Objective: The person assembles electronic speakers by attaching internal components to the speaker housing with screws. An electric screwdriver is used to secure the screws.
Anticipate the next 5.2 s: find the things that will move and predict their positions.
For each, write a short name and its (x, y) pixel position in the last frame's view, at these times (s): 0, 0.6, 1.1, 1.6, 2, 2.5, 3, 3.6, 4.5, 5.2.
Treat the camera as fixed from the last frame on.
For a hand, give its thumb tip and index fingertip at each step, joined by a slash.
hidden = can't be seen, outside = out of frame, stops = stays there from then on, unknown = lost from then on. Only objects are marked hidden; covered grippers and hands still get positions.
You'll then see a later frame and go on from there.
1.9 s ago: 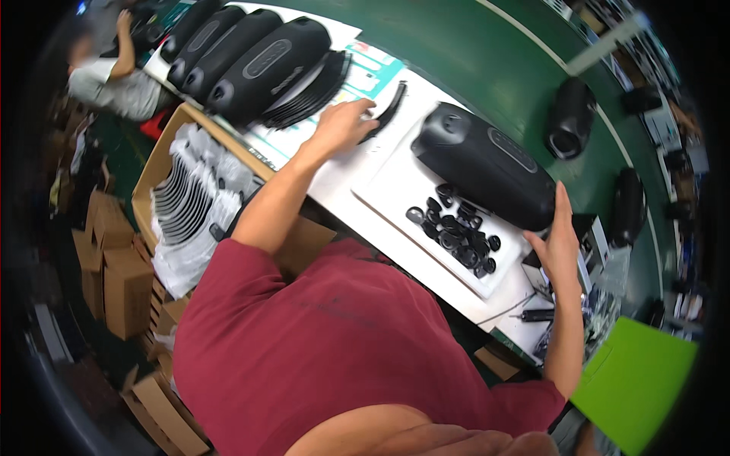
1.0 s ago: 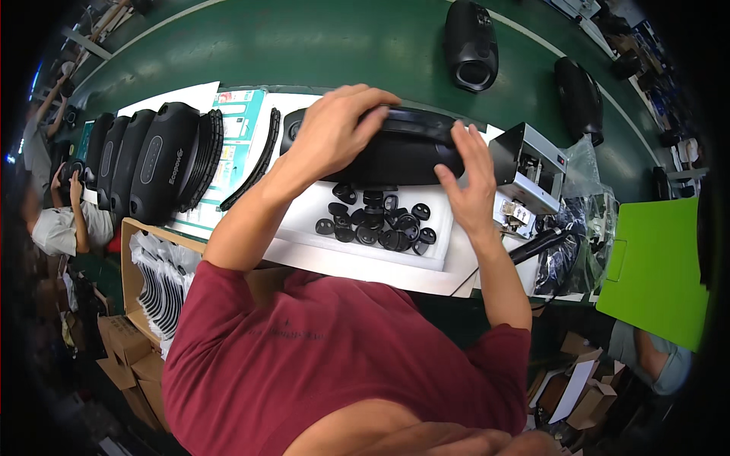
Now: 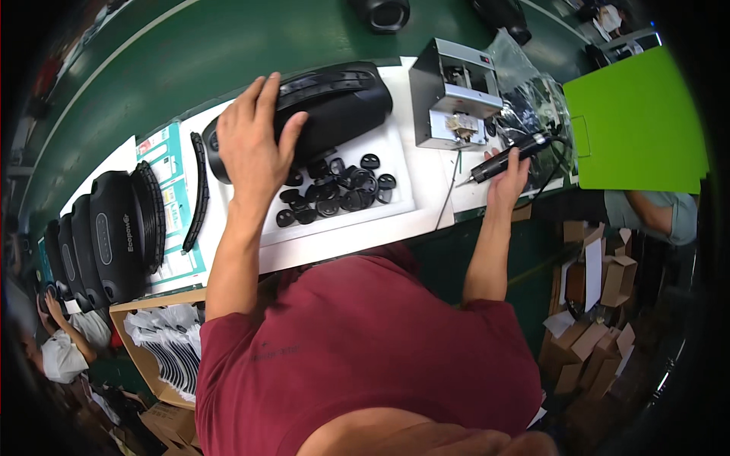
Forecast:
black portable speaker: (302, 117) (313, 115) (312, 112) (303, 114) (292, 114) (301, 114) (314, 111) (299, 115) (304, 117) (281, 129)
curved black speaker handle: (306, 88) (313, 86) (315, 89) (307, 92) (296, 97) (306, 94) (312, 87) (304, 94) (310, 90) (290, 106)
black electric screwdriver: (511, 157) (523, 104) (534, 114) (531, 89) (427, 11) outside (520, 106) (463, 28) (535, 112) (425, 48)
left hand: (304, 113)/(279, 75) (301, 112)/(276, 77) (305, 116)/(277, 78) (312, 121)/(280, 81) (309, 121)/(280, 80) (311, 120)/(284, 79) (302, 116)/(277, 78) (310, 123)/(283, 82) (300, 129)/(289, 88) (328, 137)/(303, 90)
right hand: (517, 154)/(522, 148) (538, 118)/(515, 76) (574, 151)/(529, 83) (601, 145)/(536, 39) (539, 54)/outside (520, 28)/outside (565, 130)/(506, 86) (574, 90)/outside (583, 145)/(522, 80) (626, 134)/outside

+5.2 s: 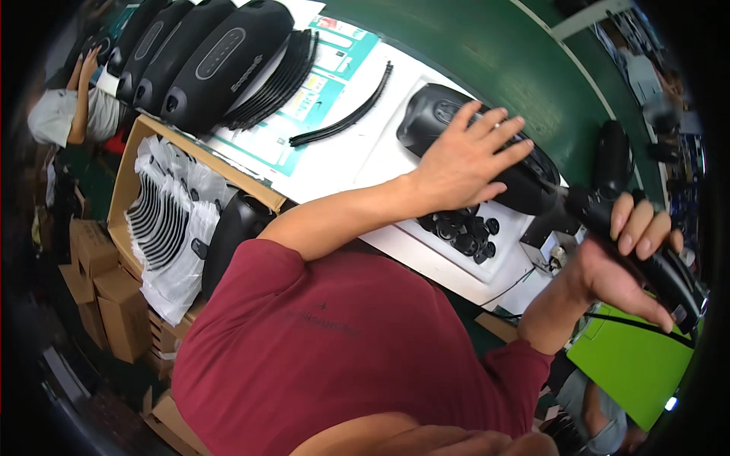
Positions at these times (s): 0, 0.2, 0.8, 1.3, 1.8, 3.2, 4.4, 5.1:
black portable speaker: (479, 148) (459, 141) (450, 136) (497, 151) (528, 176) (451, 135) (511, 36) (568, 108)
curved black speaker handle: (502, 142) (481, 122) (494, 129) (504, 136) (515, 144) hidden (499, 15) hidden
black electric screwdriver: (636, 251) (581, 111) (487, 50) (628, 297) (595, 279) (499, 57) (543, 290) (546, 292)
left hand: (500, 187)/(527, 148) (500, 188)/(521, 152) (497, 187)/(511, 153) (494, 180)/(525, 143) (491, 172)/(523, 136) (504, 180)/(519, 150) (508, 23)/(518, 10) (198, 300)/(186, 304)
right hand: (650, 349)/(673, 237) (662, 242)/(595, 60) (612, 115)/(472, 35) (635, 355)/(648, 279) (615, 318)/(602, 264) (626, 148)/(483, 35) (553, 287)/(558, 290) (346, 222)/(334, 188)

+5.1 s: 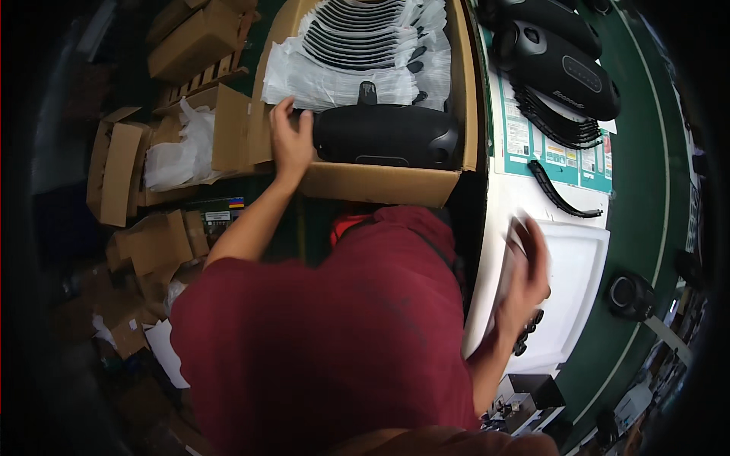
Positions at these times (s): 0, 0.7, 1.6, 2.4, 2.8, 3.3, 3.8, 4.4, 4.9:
black portable speaker: (386, 137) (437, 122) (572, 317) (570, 321) (568, 316) (571, 309) (569, 311) (566, 307) (567, 305)
small black plastic cap: hidden hidden hidden (537, 281) (584, 257) (587, 257) (586, 260) (587, 257) (590, 249)
small black plastic cap: hidden hidden hidden (540, 361) (555, 377) (565, 372) (563, 376) (562, 377) hidden
curved black speaker handle: (561, 197) (561, 197) (561, 197) (561, 197) hidden hidden hidden hidden (584, 214)
left hand: (313, 117)/(298, 104) (318, 75)/(312, 39) (576, 273)/(594, 260) (553, 286)/(558, 290) (595, 267)/(604, 277) (599, 252)/(604, 266) (594, 279)/(604, 273) (593, 274)/(603, 277) (557, 195)/(572, 179)
right hand: (516, 254)/(530, 228) (506, 193)/(540, 172) (553, 377)/(563, 381) (535, 361)/(546, 359) (555, 379)/(554, 382) (563, 377)/(568, 378) (563, 377)/(572, 372) (566, 373)/(575, 372) (504, 406)/(509, 403)

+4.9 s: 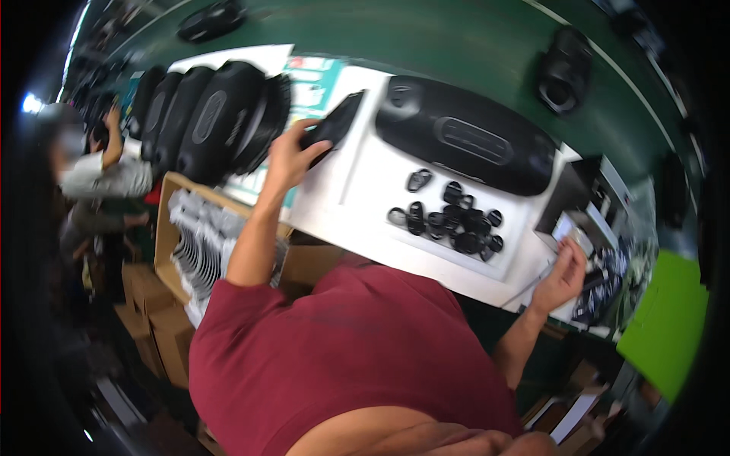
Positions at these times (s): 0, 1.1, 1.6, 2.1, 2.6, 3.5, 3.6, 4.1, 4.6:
black electric screwdriver: (577, 285) (577, 285) (579, 281) (619, 317) (627, 272) (630, 153) (634, 154) (642, 282) (626, 267)
curved black speaker handle: (333, 125) (490, 116) (478, 122) (488, 116) (491, 120) stops
left hand: (326, 145)/(316, 121) (480, 127)/(484, 92) (481, 134)/(481, 103) (464, 116)/(468, 94) (467, 119)/(472, 95) (474, 131)/(478, 103) (475, 132)/(480, 104) (464, 120)/(468, 96) (464, 121)/(470, 96)
right hand: (566, 249)/(567, 240) (517, 181)/(551, 147) (589, 266)/(608, 275) (619, 308)/(646, 306) (640, 307)/(637, 245) (669, 218)/(632, 120) (659, 216)/(621, 119) (644, 343)/(650, 248) (640, 308)/(623, 237)

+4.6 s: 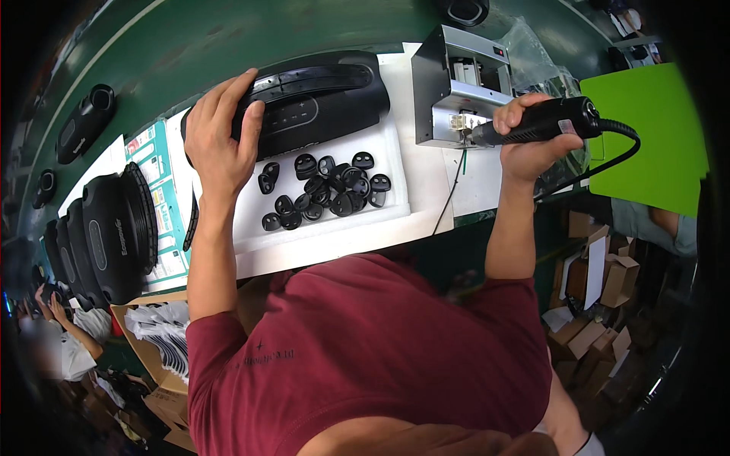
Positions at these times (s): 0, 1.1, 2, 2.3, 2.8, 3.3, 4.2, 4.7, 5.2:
black electric screwdriver: (536, 122) (443, 8) (575, 114) (536, 121) (288, 62) (66, 190) (550, 130) (522, 106) (52, 241)
black portable speaker: (291, 106) (279, 111) (285, 113) (284, 110) (256, 124) (241, 130) (257, 121) (255, 122) (244, 129)
curved black speaker handle: (294, 81) (290, 85) (293, 85) (293, 81) (270, 95) (270, 92) (270, 87) (268, 91) hidden
left hand: (259, 100)/(252, 73) (276, 105)/(265, 77) (272, 106)/(260, 73) (287, 125)/(256, 75) (318, 146)/(283, 87) (302, 145)/(284, 105) (289, 137)/(268, 80) (295, 137)/(270, 80) (309, 138)/(291, 92)
right hand: (585, 154)/(519, 92) (558, 59)/(419, 8) (640, 177)/(579, 59) (583, 144)/(517, 85) (656, 147)/outside (190, 3)/(116, 82) (617, 175)/(553, 89) (627, 144)/(542, 67) (189, 26)/(80, 104)

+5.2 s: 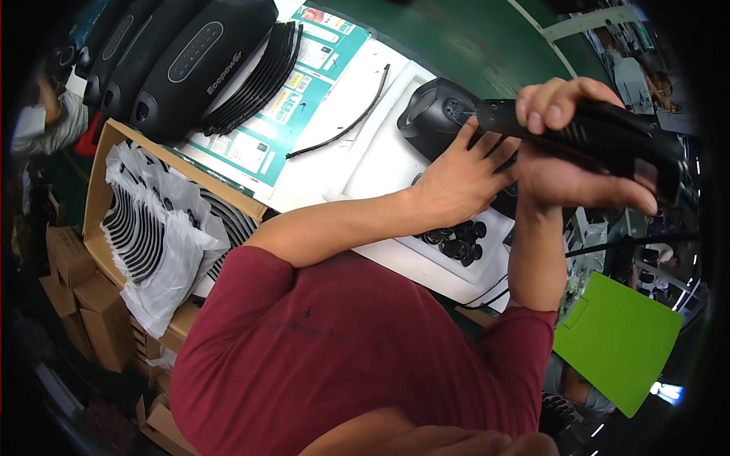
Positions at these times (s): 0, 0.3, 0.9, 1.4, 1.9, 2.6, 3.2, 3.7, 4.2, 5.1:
black electric screwdriver: (587, 137) (538, 83) (543, 80) (628, 172) (524, 293) (517, 288) stops
black portable speaker: (462, 142) (457, 138) (458, 138) (485, 154) (559, 136) (573, 98) (561, 105) stops
black portable speaker: outside outside outside outside outside outside (417, 5) (524, 74) (483, 156) (472, 154)
handful of black plastic caps: hidden hidden hidden hidden hidden hidden hidden hidden (574, 290) (417, 183)
left hand: (489, 197)/(516, 166) (492, 193)/(505, 170) (491, 192)/(509, 169) (484, 190)/(514, 165) (535, 65)/(522, 56) (540, 84)/(549, 59) outside outside (431, 82)/(406, 65) (396, 193)/(400, 173)
right hand: (643, 248)/(587, 78) (636, 197)/(542, 51) (631, 195)/(533, 66) (652, 216)/(590, 93) (537, 280)/(532, 278) (566, 277)/(572, 270) (562, 258)/(567, 255) (564, 255)/(572, 250) (574, 275)/(572, 276) (408, 203)/(406, 183)

